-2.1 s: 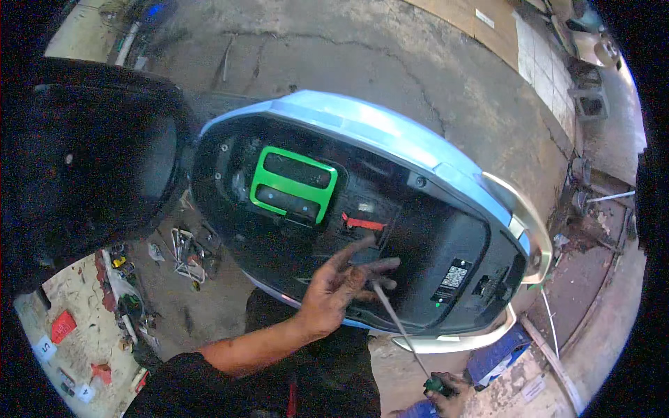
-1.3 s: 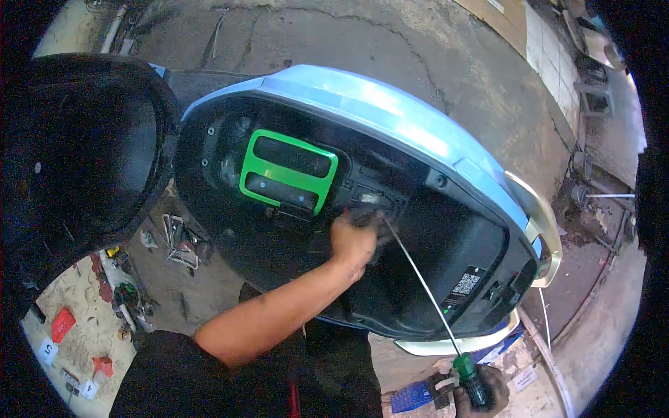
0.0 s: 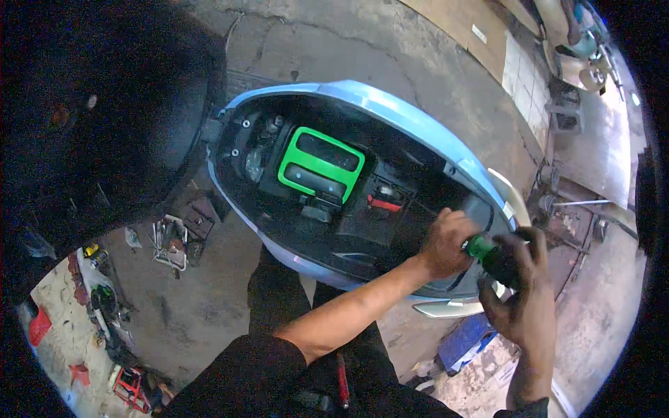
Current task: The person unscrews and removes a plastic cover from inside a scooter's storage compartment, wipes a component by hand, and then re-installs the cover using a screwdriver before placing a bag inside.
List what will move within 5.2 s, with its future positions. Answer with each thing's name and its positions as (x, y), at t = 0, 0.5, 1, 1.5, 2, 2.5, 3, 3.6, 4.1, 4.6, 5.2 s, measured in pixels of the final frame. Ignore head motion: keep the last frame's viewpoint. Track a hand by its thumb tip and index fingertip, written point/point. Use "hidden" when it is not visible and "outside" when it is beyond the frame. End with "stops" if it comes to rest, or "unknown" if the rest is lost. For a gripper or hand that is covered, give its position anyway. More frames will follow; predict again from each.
long green-handled screwdriver: (473, 246) (482, 246) (482, 239) (480, 238) (479, 235) (476, 234) (477, 240) (483, 213) (482, 218) (479, 224) (472, 230)
left hand: (476, 247)/(477, 226) (486, 253)/(494, 228) (485, 248)/(485, 229) (484, 244)/(478, 230) (478, 248)/(477, 223) (475, 244)/(473, 222) (375, 206)/(382, 191) (369, 216)/(381, 194) (366, 223)/(381, 197) (366, 223)/(377, 194) (369, 218)/(375, 196)
right hand: (500, 273)/(509, 238) (510, 269)/(521, 247) (510, 257)/(520, 241) (512, 271)/(525, 252) (507, 257)/(511, 244) (506, 261)/(519, 235) (493, 274)/(500, 246) (499, 238)/(533, 209) (491, 245)/(528, 225) (497, 245)/(532, 233) (489, 258)/(521, 240)

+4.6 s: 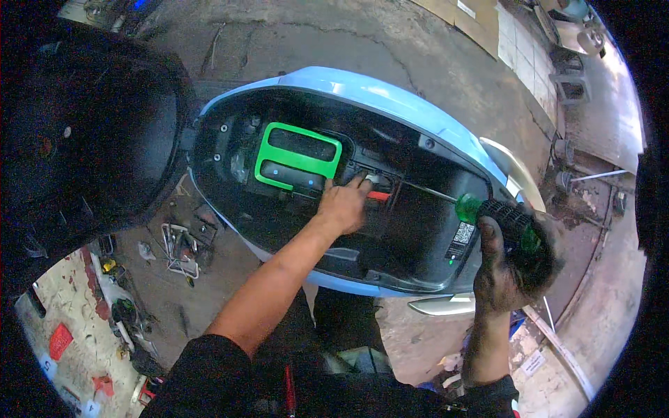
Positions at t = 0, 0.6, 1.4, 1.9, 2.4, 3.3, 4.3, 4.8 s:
long green-handled screwdriver: (460, 204) (453, 212) hidden hidden (322, 343) (210, 246) (199, 252) (195, 257)
black plastic cover: (204, 232) (204, 232) (204, 232) (204, 232) (204, 232) (210, 239) (204, 240) (197, 245)
left hand: (356, 216)/(365, 184) (356, 210)/(361, 186) (212, 249)/(215, 251) (218, 242)/(212, 238) (227, 261)/(218, 252) (214, 241)/(212, 246) (207, 250)/(208, 251) (202, 252)/(204, 255)
right hand: (488, 229)/(534, 209) (479, 247)/(520, 220) unknown

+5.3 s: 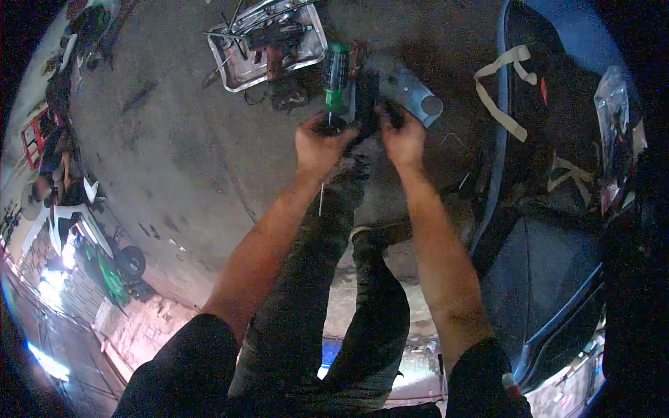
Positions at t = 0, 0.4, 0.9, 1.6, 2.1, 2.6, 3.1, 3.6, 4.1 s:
long green-handled screwdriver: (331, 110) (299, 124) (266, 154) (285, 162) (274, 173) (337, 344) (446, 364) (517, 379) (553, 388)
black plastic cover: (363, 107) (331, 111) (299, 131) (319, 143) (311, 164) (379, 344) (470, 394) (494, 395) (477, 375)
left hand: (354, 126)/(342, 123) (320, 136)/(312, 133) (283, 160)/(279, 150) (305, 171)/(301, 168) (293, 184)/(288, 181) (330, 345)/(336, 339) (437, 369)/(441, 354) (494, 381)/(497, 363) (476, 367)/(481, 331)
right hand: (381, 114)/(389, 106) (393, 108)/(407, 98) (425, 54)/(426, 45) (412, 44)/(419, 33) (418, 113)/(431, 109) (394, 335)/(409, 299) (477, 390)/(505, 371) (552, 376)/(553, 356) (559, 406)/(571, 392)

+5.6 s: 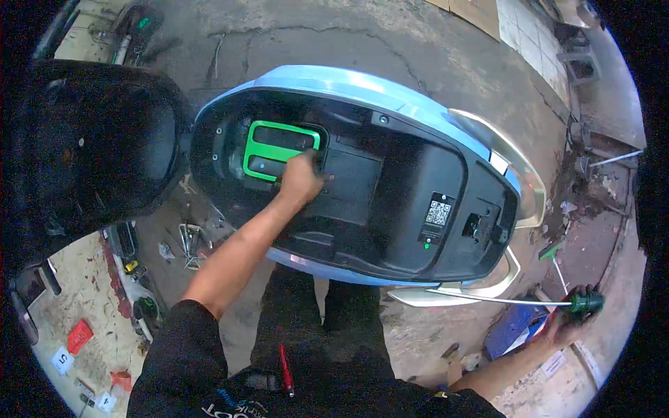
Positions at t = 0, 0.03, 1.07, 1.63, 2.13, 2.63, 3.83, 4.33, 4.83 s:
long green-handled screwdriver: (549, 303) (549, 304) (484, 190) hidden hidden (368, 184) (445, 266) (456, 249) (418, 248)
small screw: hidden hidden hidden hidden hidden hidden (280, 217) (316, 181) (336, 173)
left hand: (332, 178)/(315, 155) (333, 177)/(316, 155) (312, 152)/(293, 135) (230, 238)/(228, 240) (228, 223)/(225, 228) (237, 233)/(241, 231) (270, 217)/(276, 212) (312, 183)/(315, 180) (338, 204)/(337, 171)
right hand: (595, 312)/(596, 289) (596, 312)/(597, 288) (571, 203)/(563, 165) unknown

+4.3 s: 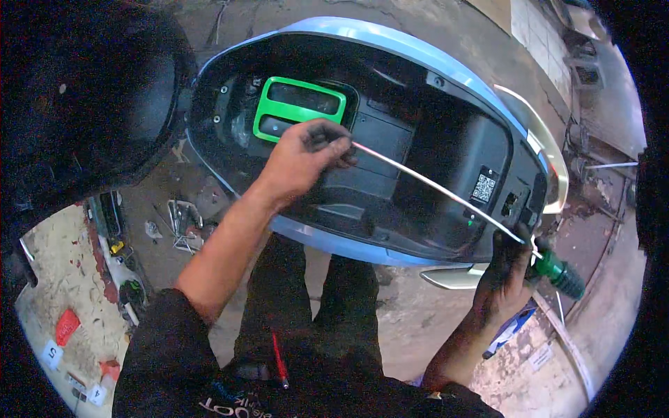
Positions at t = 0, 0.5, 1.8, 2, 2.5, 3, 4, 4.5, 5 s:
long green-handled screwdriver: (497, 226) (476, 221) (450, 148) (448, 119) (549, 162) (478, 152) (461, 116) (456, 119) (475, 127)
left hand: (346, 144)/(348, 141) (364, 173)/(360, 138) (373, 132)/(369, 99) (393, 125)/(406, 111) (520, 193)/(521, 76) (375, 147)/(340, 104) (370, 134)/(354, 119) (372, 135)/(355, 119) (376, 134)/(356, 118)
right hand: (523, 246)/(529, 225) (477, 217)/(495, 226) (419, 139)/(428, 127) (431, 139)/(468, 85) (546, 162)/(563, 110) (545, 191)/(554, 147) (540, 149)/(541, 91) (539, 143)/(527, 90) (549, 138)/(539, 108)

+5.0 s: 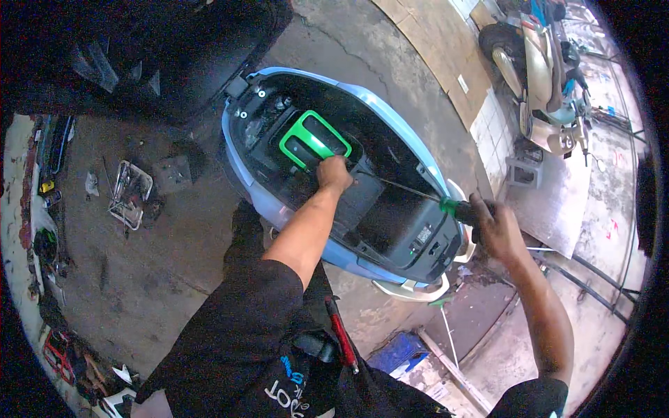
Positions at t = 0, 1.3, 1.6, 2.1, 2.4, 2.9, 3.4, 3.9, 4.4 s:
long green-handled screwdriver: (441, 202) (436, 197) (436, 195) (434, 203) (432, 203) (437, 249) (413, 268) (413, 264) (409, 247)
left hand: (355, 181)/(344, 164) (352, 181)/(343, 163) (352, 179)/(343, 162) (353, 181)/(343, 162) (354, 180)/(342, 162) (352, 181)/(343, 170) (364, 214)/(365, 207) (362, 213)/(364, 207) (354, 201)/(355, 197)
right hand: (472, 214)/(471, 202) (464, 215)/(468, 203) (464, 209)/(464, 199) (457, 218)/(460, 205) (456, 212)/(460, 203) (448, 277)/(456, 263) (422, 289)/(433, 275) (423, 285)/(434, 270) (427, 266)/(438, 249)

